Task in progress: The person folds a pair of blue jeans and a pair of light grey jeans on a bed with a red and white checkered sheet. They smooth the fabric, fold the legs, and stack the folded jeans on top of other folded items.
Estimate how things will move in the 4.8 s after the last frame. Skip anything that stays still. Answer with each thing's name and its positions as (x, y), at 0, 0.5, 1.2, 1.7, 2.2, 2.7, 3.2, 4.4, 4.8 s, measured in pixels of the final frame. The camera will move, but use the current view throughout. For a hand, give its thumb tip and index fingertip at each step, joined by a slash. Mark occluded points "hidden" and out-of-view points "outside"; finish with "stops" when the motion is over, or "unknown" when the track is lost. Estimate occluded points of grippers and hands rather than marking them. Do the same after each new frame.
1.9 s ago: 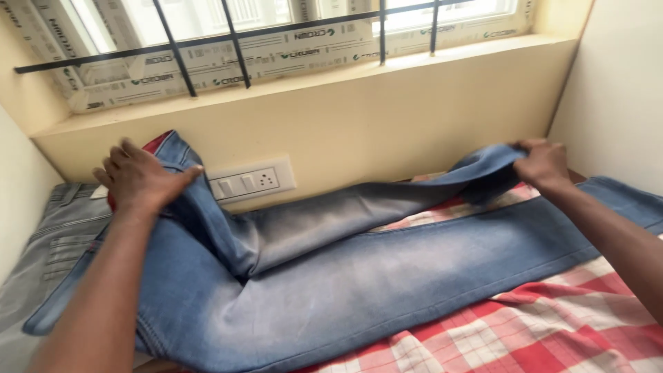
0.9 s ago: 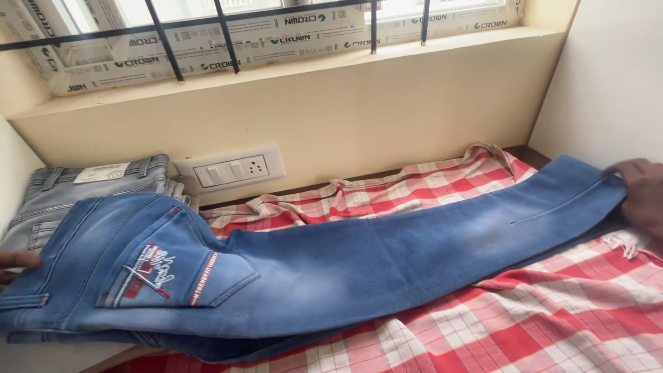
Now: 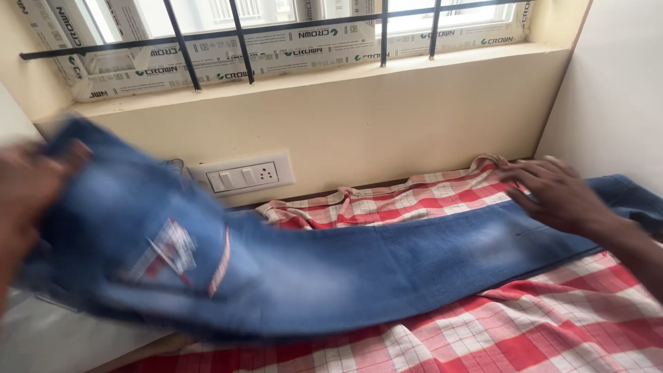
blue jeans with embroidered pocket: (300, 278) (299, 263) (301, 259) (303, 256) (312, 260) (316, 264) (319, 263) (254, 258) (254, 260)
right hand: (512, 194)/(506, 177) (435, 237)/(425, 210) (530, 204)/(522, 185) (521, 200)/(510, 177) (545, 202)/(539, 181) (573, 198)/(600, 176) (608, 171)/(621, 165) (418, 252)/(385, 220) (476, 250)/(438, 213)

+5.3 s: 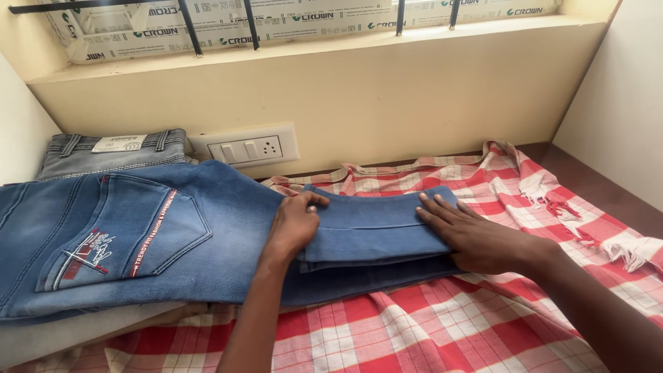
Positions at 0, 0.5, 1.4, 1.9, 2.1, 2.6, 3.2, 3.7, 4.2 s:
blue jeans with embroidered pocket: (238, 240) (238, 238) (253, 239) (253, 240) (280, 236) (297, 249) (293, 246) (299, 244) (370, 236)
left hand: (312, 209)/(324, 201) (312, 232)/(308, 207) (373, 231)/(344, 200) (376, 227)/(349, 197) (391, 225)/(364, 191) (418, 233)/(396, 195) (399, 228)/(379, 197) (396, 226)/(379, 197) (418, 242)/(409, 210)
right hand: (461, 251)/(417, 206) (458, 260)/(429, 210) (425, 222)/(449, 189) (455, 191)/(458, 205) (483, 179)/(483, 192) (445, 209)/(448, 187) (484, 198)/(501, 171) (509, 210)/(528, 212) (584, 167)/(585, 172)

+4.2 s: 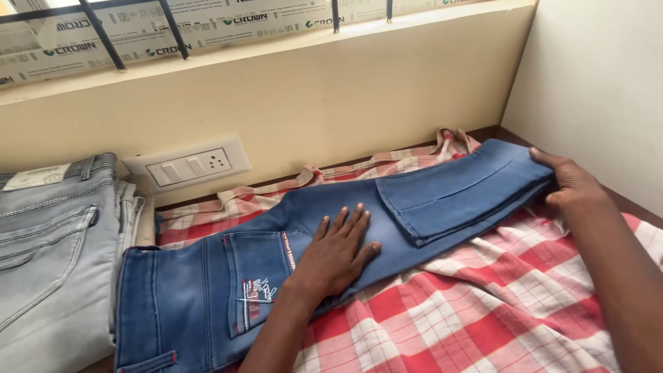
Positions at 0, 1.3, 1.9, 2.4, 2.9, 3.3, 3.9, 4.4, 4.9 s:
blue jeans with embroidered pocket: (331, 243) (274, 267) (273, 277) (266, 281) (265, 282) (277, 260) (330, 250) stops
left hand: (378, 247)/(367, 213) (193, 217)/(181, 188) (160, 284)/(138, 256) (170, 311)/(125, 271) (197, 309)/(112, 276) (179, 265)/(110, 216) (326, 243)/(305, 211) (310, 246)/(284, 215) (268, 235)/(208, 219)
right hand: (529, 148)/(532, 153) (388, 252)/(364, 212) (372, 273)/(339, 246) (350, 234)/(357, 230) (353, 226)/(353, 233) (365, 207)/(366, 186) (350, 224)/(343, 200) (367, 218)/(364, 193) (362, 218)/(368, 191)

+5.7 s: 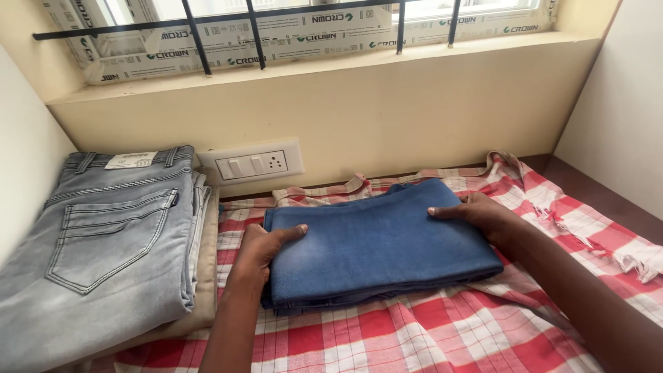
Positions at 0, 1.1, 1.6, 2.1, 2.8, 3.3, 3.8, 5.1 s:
blue jeans with embroidered pocket: (373, 245) (373, 230) (373, 239) (372, 234) (370, 234) (376, 234) (376, 236) (383, 228)
left hand: (306, 229)/(283, 228) (353, 242)/(342, 214) (351, 249)/(331, 222) (333, 242)/(307, 216) (346, 245)/(341, 223) (309, 231)/(302, 213) (351, 246)/(347, 226) (308, 227)/(302, 220)
right hand: (431, 210)/(437, 215) (380, 253)/(374, 222) (349, 228)/(347, 203) (401, 204)/(401, 185) (364, 262)/(356, 227) (417, 220)/(405, 201) (377, 247)/(366, 224) (432, 205)/(431, 191)

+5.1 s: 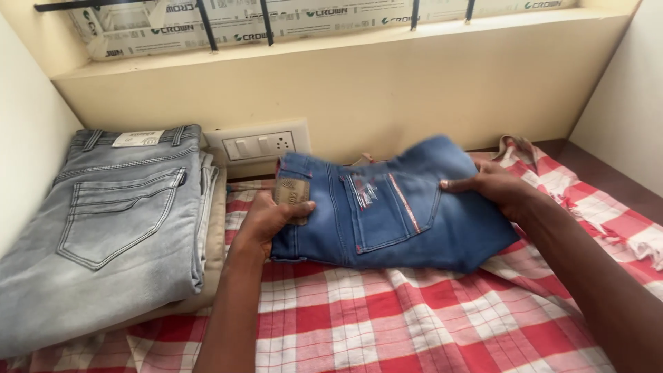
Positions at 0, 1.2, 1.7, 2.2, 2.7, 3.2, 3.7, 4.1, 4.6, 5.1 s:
blue jeans with embroidered pocket: (392, 209) (397, 222) (393, 222) (389, 225) (402, 218) (489, 108) (455, 286) (468, 296) outside outside
left hand: (315, 206)/(309, 199) (366, 231)/(351, 204) (330, 217)/(281, 186) (305, 206)/(270, 208) (305, 165)/(312, 166) (374, 158)/(329, 90) (348, 207)/(318, 156) (371, 235)/(342, 187) (525, 142)/(461, 93) (554, 260)/(534, 214)
right hand: (443, 186)/(441, 173) (385, 228)/(377, 205) (427, 196)/(430, 173) (361, 286)/(354, 229) (373, 246)/(383, 185) (556, 48)/(562, 72) (444, 162)/(427, 180) (447, 230)/(433, 239) (627, 99)/(624, 94) (539, 201)/(545, 180)

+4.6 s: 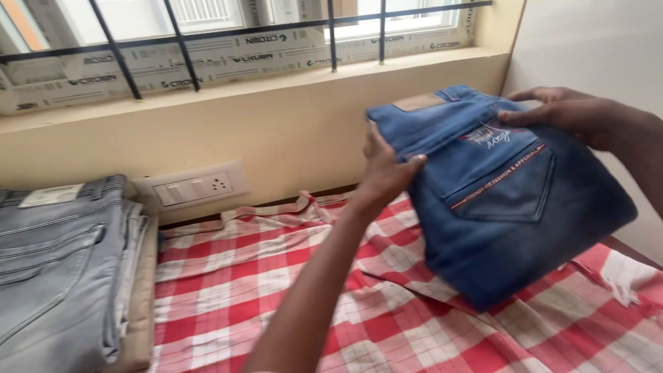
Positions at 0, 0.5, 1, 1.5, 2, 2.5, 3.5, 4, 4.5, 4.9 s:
blue jeans with embroidered pocket: (502, 186) (505, 221) (489, 240) stops
faded light grey jeans: (54, 271) (54, 271) (54, 271) outside (161, 254) (316, 250) (334, 273) (313, 192) (295, 253) (297, 255)
left hand: (429, 163)/(372, 124) (472, 265)/(454, 224) (297, 279)/(279, 213) outside (128, 299)/(133, 258) (330, 345)/(337, 298) (302, 252)/(253, 233) (282, 146)/(278, 110) (391, 223)/(355, 204) (359, 199)/(345, 201)
right hand: (503, 120)/(505, 114) (460, 211)/(465, 191) (478, 199)/(477, 183) (436, 187)/(432, 176) (198, 234)/(184, 270) (344, 215)/(326, 221) (351, 215)/(341, 223) (447, 172)/(377, 162) (420, 177)/(372, 202) (390, 193)/(375, 197)

